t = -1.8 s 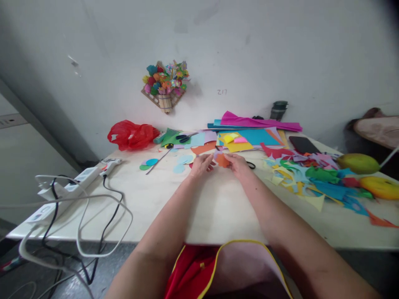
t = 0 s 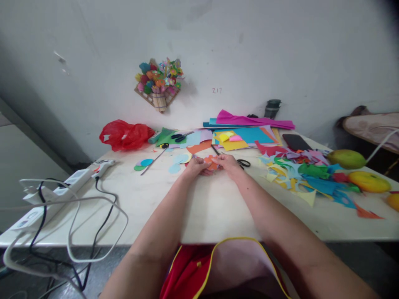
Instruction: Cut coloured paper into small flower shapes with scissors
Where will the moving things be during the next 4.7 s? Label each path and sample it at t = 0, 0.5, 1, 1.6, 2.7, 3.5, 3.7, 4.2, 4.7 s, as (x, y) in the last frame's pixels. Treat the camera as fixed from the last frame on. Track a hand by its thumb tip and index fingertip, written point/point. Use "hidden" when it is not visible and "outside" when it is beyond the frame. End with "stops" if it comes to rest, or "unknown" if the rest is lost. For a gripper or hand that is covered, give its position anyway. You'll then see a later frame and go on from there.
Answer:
left hand: (215, 163)/(206, 166) (214, 162)/(205, 164) (213, 161)/(205, 163) (213, 162)/(206, 164) (213, 161)/(207, 165) (211, 158)/(205, 162) (206, 151)/(206, 162) (213, 162)/(210, 162) (212, 162)/(210, 162)

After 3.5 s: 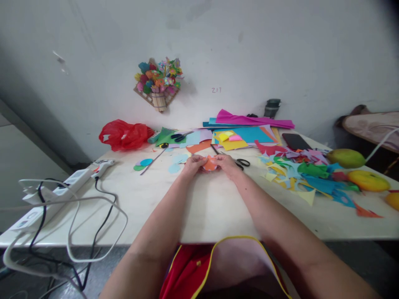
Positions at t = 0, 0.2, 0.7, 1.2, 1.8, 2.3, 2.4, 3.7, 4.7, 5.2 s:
orange paper flower: (209, 164) (209, 164) (209, 162) (208, 161) (208, 162) (204, 158) (202, 156) (194, 152) stops
black-handled scissors: (240, 162) (240, 162) (240, 162) (240, 162) (240, 162) (240, 162) (240, 162) (223, 156) (211, 163) (212, 164)
left hand: (211, 158)/(205, 162) (205, 151)/(205, 161) (212, 162)/(209, 162) (212, 162)/(209, 162) (212, 165)/(209, 164) (209, 160)/(207, 160) (207, 158)/(205, 158) (198, 153)/(196, 153) stops
right hand: (210, 161)/(214, 163) (209, 161)/(214, 163) (209, 158)/(213, 161) (209, 159)/(213, 161) (209, 160)/(213, 163) (222, 154)/(222, 156) (231, 155)/(230, 153) (219, 156)/(221, 156) (209, 164)/(214, 168) (208, 164)/(212, 167)

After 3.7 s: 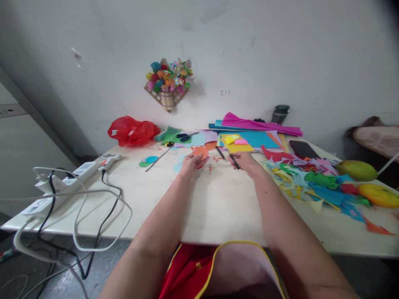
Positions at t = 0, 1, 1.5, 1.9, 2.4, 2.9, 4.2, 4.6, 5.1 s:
black-handled scissors: (233, 159) (221, 164) stops
right hand: (225, 158)/(227, 159) (215, 166)/(219, 169) (214, 165)/(217, 168) stops

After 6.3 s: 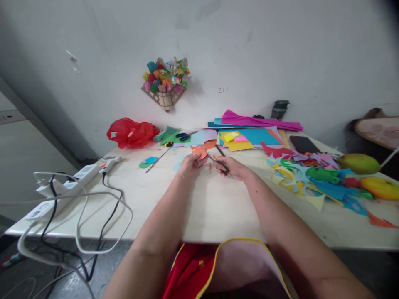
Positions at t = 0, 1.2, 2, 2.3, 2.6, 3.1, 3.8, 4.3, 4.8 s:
orange paper flower: (199, 153) (200, 161) stops
black-handled scissors: (219, 164) (226, 168) (226, 172) stops
left hand: (201, 155)/(201, 150) (199, 162)/(203, 157) (200, 166)/(207, 162) (201, 167)/(207, 164) (201, 167)/(207, 165) (200, 167)/(207, 165) (200, 165)/(206, 163) stops
right hand: (211, 164)/(215, 168) (223, 170)/(223, 174) (222, 179)/(224, 179) (221, 180)/(222, 179) (221, 180)/(222, 180) (220, 180)/(221, 179) stops

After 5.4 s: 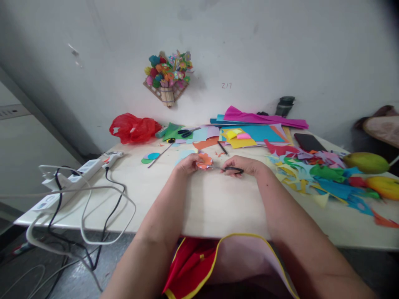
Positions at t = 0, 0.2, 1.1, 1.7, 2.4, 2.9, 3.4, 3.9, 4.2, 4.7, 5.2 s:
orange paper flower: (204, 161) (204, 161) (197, 148) (205, 150) (209, 152) (209, 152) (207, 152) (209, 156) (211, 158) (210, 153) (212, 152)
black-handled scissors: (226, 169) (227, 169) (226, 160) (229, 166) stops
left hand: (201, 162)/(206, 161) (202, 162)/(207, 161) (198, 150)/(196, 147) (207, 152)/(206, 150) (210, 154)/(210, 152) (211, 154)/(210, 154) (209, 153)/(208, 152) (209, 157)/(210, 156) (212, 160)/(213, 158) (213, 156)/(213, 156) (215, 155)/(212, 155)
right hand: (222, 176)/(221, 175) (222, 176)/(222, 175) (223, 168)/(227, 167) (221, 159)/(221, 161) (215, 154)/(216, 157) (216, 154)/(216, 156) (228, 152)/(223, 154) (224, 147)/(222, 152) (213, 153)/(217, 159) (213, 152)/(218, 156) (215, 147)/(219, 154)

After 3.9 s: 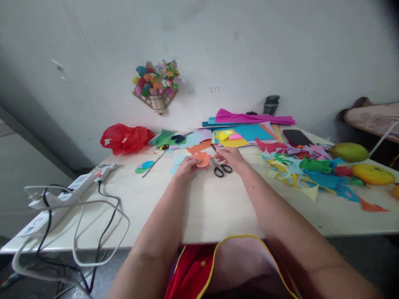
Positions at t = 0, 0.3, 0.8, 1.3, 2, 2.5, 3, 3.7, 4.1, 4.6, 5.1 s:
orange paper flower: (202, 159) (205, 162) (203, 157) (204, 155) (205, 157) (205, 155) (200, 153) (194, 153) stops
black-handled scissors: (219, 167) (219, 167) (219, 167) (219, 167) (219, 167) (219, 167) (219, 167) (217, 163) (215, 159) (205, 165) (204, 166)
left hand: (203, 160)/(204, 160) (205, 163)/(206, 162) (206, 160)/(206, 159) (208, 159)/(205, 158) (209, 160)/(208, 159) (210, 158)/(209, 159) (205, 154)/(202, 156) (199, 152)/(198, 154) stops
right hand: (216, 150)/(215, 154) (206, 157)/(211, 162) (206, 156)/(211, 159) (208, 150)/(212, 157) (206, 156)/(212, 159) (207, 155)/(212, 159) (213, 159)/(214, 159) (226, 166)/(220, 162) (214, 159)/(215, 157) (207, 165)/(213, 168) (205, 164)/(209, 168)

